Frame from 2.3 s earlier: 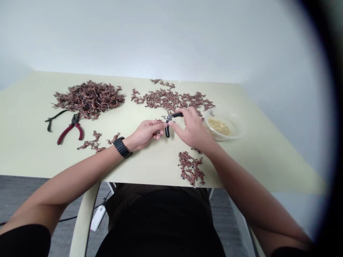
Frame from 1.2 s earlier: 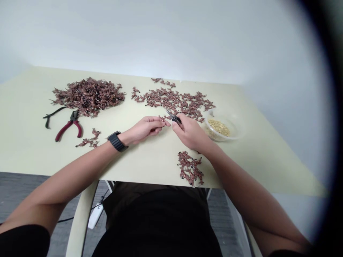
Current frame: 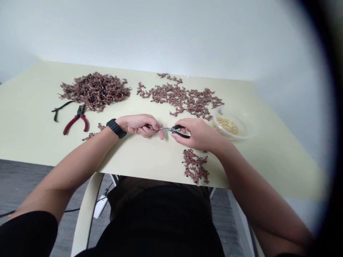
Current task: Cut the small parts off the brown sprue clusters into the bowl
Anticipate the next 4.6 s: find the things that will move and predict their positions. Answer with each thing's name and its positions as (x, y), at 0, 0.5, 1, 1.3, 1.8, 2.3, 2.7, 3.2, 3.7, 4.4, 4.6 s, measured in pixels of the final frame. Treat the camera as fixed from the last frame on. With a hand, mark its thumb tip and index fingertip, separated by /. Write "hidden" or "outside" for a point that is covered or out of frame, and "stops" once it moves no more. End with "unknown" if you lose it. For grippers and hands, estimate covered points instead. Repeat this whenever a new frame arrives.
black-handled pliers: (176, 130) (176, 131) (176, 130) (179, 124) (182, 121) (180, 119) (181, 120) (176, 118) (184, 115) (182, 119) (182, 120)
small brown branched cluster: (159, 129) (159, 130) (160, 128) (165, 118) (167, 114) (167, 111) (166, 111) (166, 112) (165, 107) (167, 115) (166, 115)
left hand: (160, 129)/(162, 138) (160, 131)/(162, 139) (163, 129)/(165, 136) (167, 121)/(167, 129) (172, 117)/(173, 122) (172, 114)/(171, 118) (171, 113)/(172, 115) (170, 116)/(173, 108) (169, 110)/(172, 107) (168, 117)/(168, 123) (168, 118)/(169, 122)
right hand: (175, 136)/(176, 132) (174, 137)/(175, 132) (174, 135)/(180, 134) (175, 127)/(183, 130) (175, 122)/(186, 128) (174, 119)/(184, 128) (173, 120)/(184, 128) (176, 119)/(185, 129) (178, 118)/(184, 124) (180, 125)/(181, 120) (180, 125)/(181, 121)

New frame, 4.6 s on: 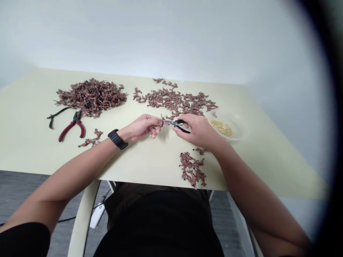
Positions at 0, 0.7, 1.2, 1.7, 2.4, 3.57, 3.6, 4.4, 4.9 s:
black-handled pliers: (177, 124) (171, 121) (177, 122) (176, 125) (174, 123) (175, 123) (175, 123) (170, 119) (178, 120)
left hand: (164, 122)/(165, 127) (165, 119)/(168, 110) (162, 120)/(164, 123) (161, 123)/(163, 128) (165, 120)/(165, 125) (162, 123)/(167, 124) (162, 123)/(167, 124) (163, 117)/(168, 106) (163, 116)/(166, 118)
right hand: (176, 129)/(177, 125) (170, 122)/(176, 132) (175, 127)/(177, 124) (174, 130)/(176, 125) (171, 127)/(177, 130) (174, 128)/(176, 126) (174, 128)/(176, 126) (170, 120)/(174, 130) (175, 124)/(178, 121)

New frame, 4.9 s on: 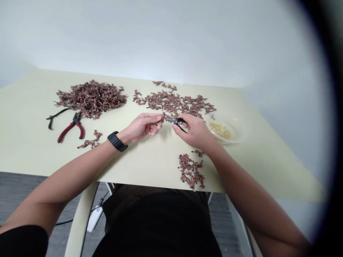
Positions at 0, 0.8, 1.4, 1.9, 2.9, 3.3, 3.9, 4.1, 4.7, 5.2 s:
left hand: (163, 118)/(166, 121) (161, 118)/(164, 122) (161, 118)/(167, 109) (163, 119)/(163, 123) (163, 119)/(167, 116) (164, 122)/(165, 126) (165, 123)/(168, 125) (164, 125)/(170, 116) (164, 120)/(168, 122) (166, 123)/(167, 128)
right hand: (174, 126)/(177, 123) (175, 128)/(177, 126) (173, 122)/(174, 131) (174, 128)/(176, 126) (175, 124)/(180, 127) (175, 129)/(177, 126) (174, 130)/(179, 129) (174, 125)/(178, 134) (176, 127)/(178, 126) (176, 129)/(178, 127)

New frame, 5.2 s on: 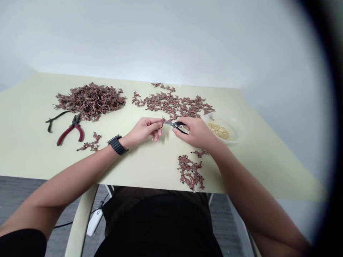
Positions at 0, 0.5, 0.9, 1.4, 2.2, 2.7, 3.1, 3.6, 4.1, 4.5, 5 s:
left hand: (165, 124)/(166, 129) (162, 126)/(169, 116) (162, 121)/(164, 126) (162, 123)/(165, 128) (161, 121)/(165, 119) (162, 124)/(161, 129) (162, 124)/(162, 129) (162, 125)/(167, 116) (164, 124)/(164, 126) (163, 125)/(163, 128) (163, 123)/(167, 116)
right hand: (175, 130)/(177, 128) (174, 125)/(175, 135) (172, 128)/(175, 128) (173, 130)/(176, 130) (173, 126)/(178, 128) (172, 130)/(174, 128) (172, 131)/(174, 129) (171, 125)/(173, 136) (172, 130)/(175, 129) (172, 130)/(175, 130) (169, 128)/(174, 132)

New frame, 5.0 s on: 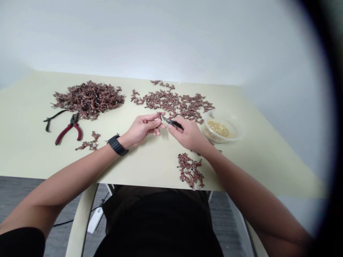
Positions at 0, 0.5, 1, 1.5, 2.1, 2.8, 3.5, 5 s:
left hand: (162, 121)/(167, 114) (162, 120)/(164, 112) (163, 120)/(166, 119) (160, 121)/(164, 111) (162, 119)/(165, 120) (162, 122)/(164, 112) (163, 120)/(164, 124) (160, 121)/(158, 121)

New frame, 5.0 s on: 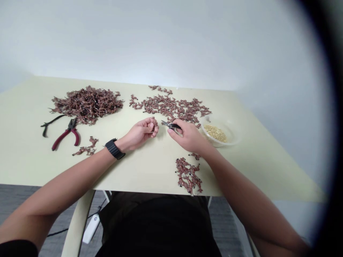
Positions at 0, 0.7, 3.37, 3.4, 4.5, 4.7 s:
black-handled pliers: (173, 126) (172, 127) (172, 137) stops
small brown branched cluster: hidden hidden (111, 145) (111, 145) (147, 118) (162, 119)
left hand: (158, 126)/(156, 126) (158, 130)/(159, 129) (99, 132)/(97, 130) (103, 136)/(100, 134) (153, 122)/(151, 121) (163, 119)/(160, 116)
right hand: (169, 130)/(174, 131) (169, 132)/(171, 124) (210, 126)/(213, 128) (210, 128)/(213, 130) (205, 112)/(204, 113) (177, 126)/(176, 129)

